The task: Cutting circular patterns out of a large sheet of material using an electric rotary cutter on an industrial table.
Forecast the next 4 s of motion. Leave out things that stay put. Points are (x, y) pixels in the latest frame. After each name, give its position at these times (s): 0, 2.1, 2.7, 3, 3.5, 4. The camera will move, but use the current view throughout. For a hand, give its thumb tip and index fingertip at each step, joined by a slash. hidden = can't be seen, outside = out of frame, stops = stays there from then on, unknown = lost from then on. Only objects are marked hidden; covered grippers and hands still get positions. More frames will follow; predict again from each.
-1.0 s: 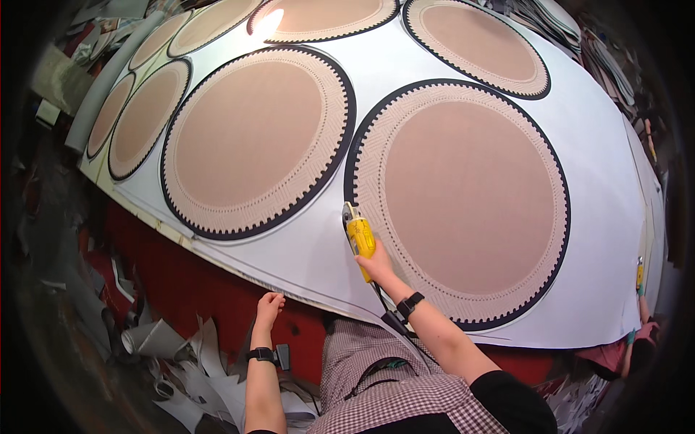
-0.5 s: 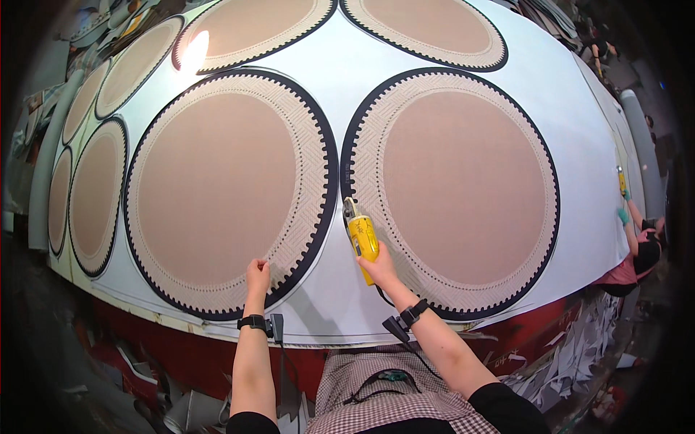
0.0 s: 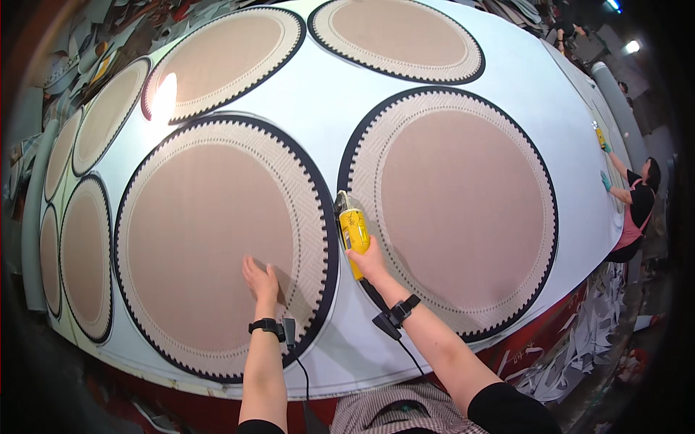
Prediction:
yellow electric rotary cutter: (353, 230) (479, 116) (500, 312) (537, 353) (534, 412) outside
white sheet offcut: (353, 353) (353, 353) (353, 353) (353, 353) (466, 347) (570, 345)
left hand: (268, 267)/(249, 258) (263, 262)/(243, 251) (308, 372)/(314, 378) (301, 357)/(306, 353) (430, 300)/(427, 285) (582, 352)/(580, 346)
right hand: (347, 250)/(363, 237) (482, 130)/(473, 129) (506, 332)/(495, 318) (533, 373)/(528, 358) (526, 422)/(527, 413) outside

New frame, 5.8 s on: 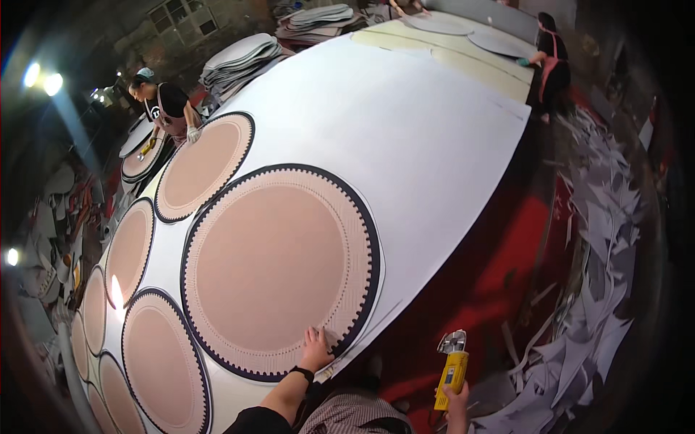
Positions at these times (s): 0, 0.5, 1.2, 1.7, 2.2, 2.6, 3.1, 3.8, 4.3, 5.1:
yellow electric rotary cutter: (452, 371) (448, 326) (457, 292) (458, 284) (442, 266) (418, 240) (393, 215) (378, 194) (352, 170) (303, 134)
left hand: (333, 355)/(322, 329) (338, 350)/(329, 332) (358, 337)/(355, 335) (361, 341)/(357, 337) (362, 342)/(358, 336) (358, 344)/(357, 340) (354, 344)/(354, 340) (331, 319)/(332, 316) (295, 249)/(286, 240) (295, 226)/(283, 217)
right hand: (446, 387)/(455, 378) (445, 345)/(454, 332) (468, 314)/(471, 291) (469, 304)/(472, 282) (449, 288)/(455, 264) (426, 261)/(434, 239) (398, 231)/(408, 214) (382, 208)/(389, 191) (356, 181)/(361, 168) (305, 141)/(310, 134)

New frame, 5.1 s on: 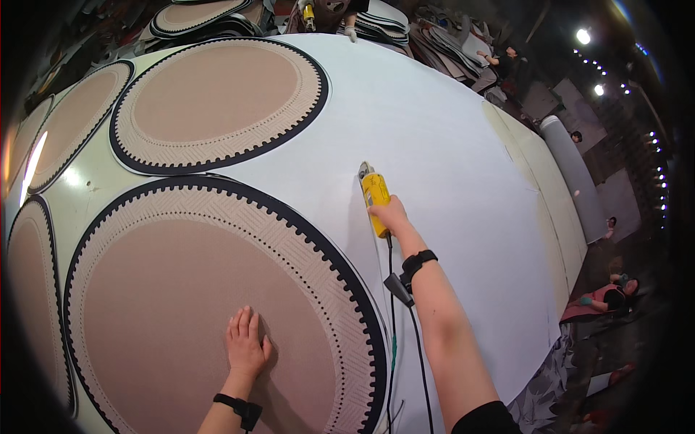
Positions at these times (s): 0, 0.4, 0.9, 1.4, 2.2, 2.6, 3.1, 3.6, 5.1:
yellow electric rotary cutter: (375, 195) (369, 164) (387, 270) outside outside outside hidden hidden hidden
round beige mat with black border: (217, 325) (217, 325) (217, 325) (217, 325) (217, 325) (217, 325) (217, 325) (217, 325) (174, 320)
left hand: (264, 341)/(255, 316) (264, 345)/(255, 320) (259, 339)/(252, 316) (245, 363)/(239, 343) outside outside outside outside unknown
right hand: (370, 209)/(383, 201) (360, 176)/(374, 171) (389, 291)/(402, 271) outside outside outside outside outside outside

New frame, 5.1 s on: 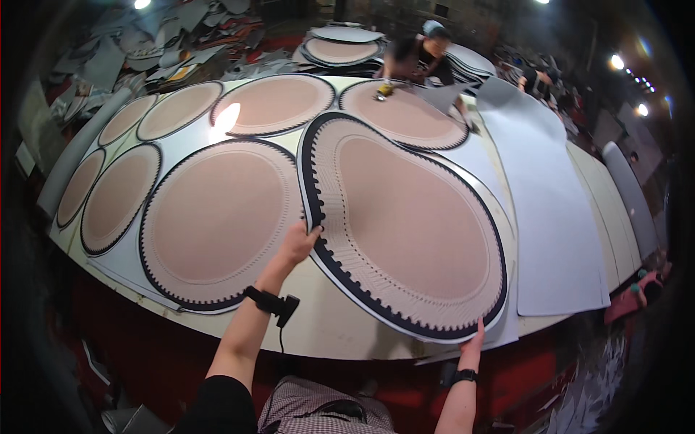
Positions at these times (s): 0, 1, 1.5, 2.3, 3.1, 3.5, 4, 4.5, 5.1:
round beige mat with black border: (404, 228) (259, 227) (251, 215) (343, 241) (352, 201) (434, 136) (423, 159) stops
round beige mat with black border: (223, 222) (223, 222) (241, 213) (331, 242) (353, 203) (433, 140) (417, 168) stops
left hand: (320, 230)/(320, 225) (197, 305)/(201, 311) (206, 300)/(211, 303) (248, 276)/(247, 284) (292, 181)/(293, 178) (323, 130)/(321, 133) (276, 281)/(273, 280) (226, 379)/(230, 384) (176, 396)/(179, 397)
right hand: (478, 318)/(466, 313) (313, 271)/(321, 273) (298, 218)/(303, 218) (444, 279)/(444, 279) (470, 163)/(471, 163) (564, 160)/(572, 159) (449, 261)/(456, 256) (352, 315)/(354, 306) (221, 358)/(227, 350)

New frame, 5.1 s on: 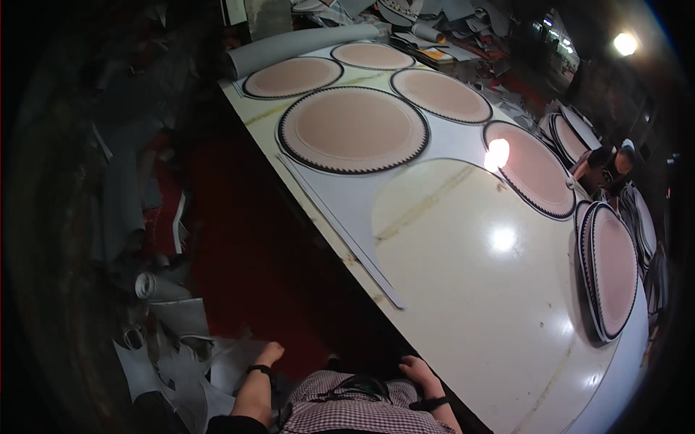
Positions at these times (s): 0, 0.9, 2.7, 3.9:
round beige mat with black border: (353, 129) (353, 129) (353, 129) (336, 130)
white sheet offcut with long strip: (342, 201) (335, 192) (291, 169) hidden
left hand: (279, 350)/(279, 351) (209, 238)/(212, 240) (279, 97)/(280, 98) (294, 136)/(294, 143)
right hand: (397, 365)/(401, 358) (354, 236)/(373, 237) (326, 207)/(335, 212) (312, 317)/(324, 321)

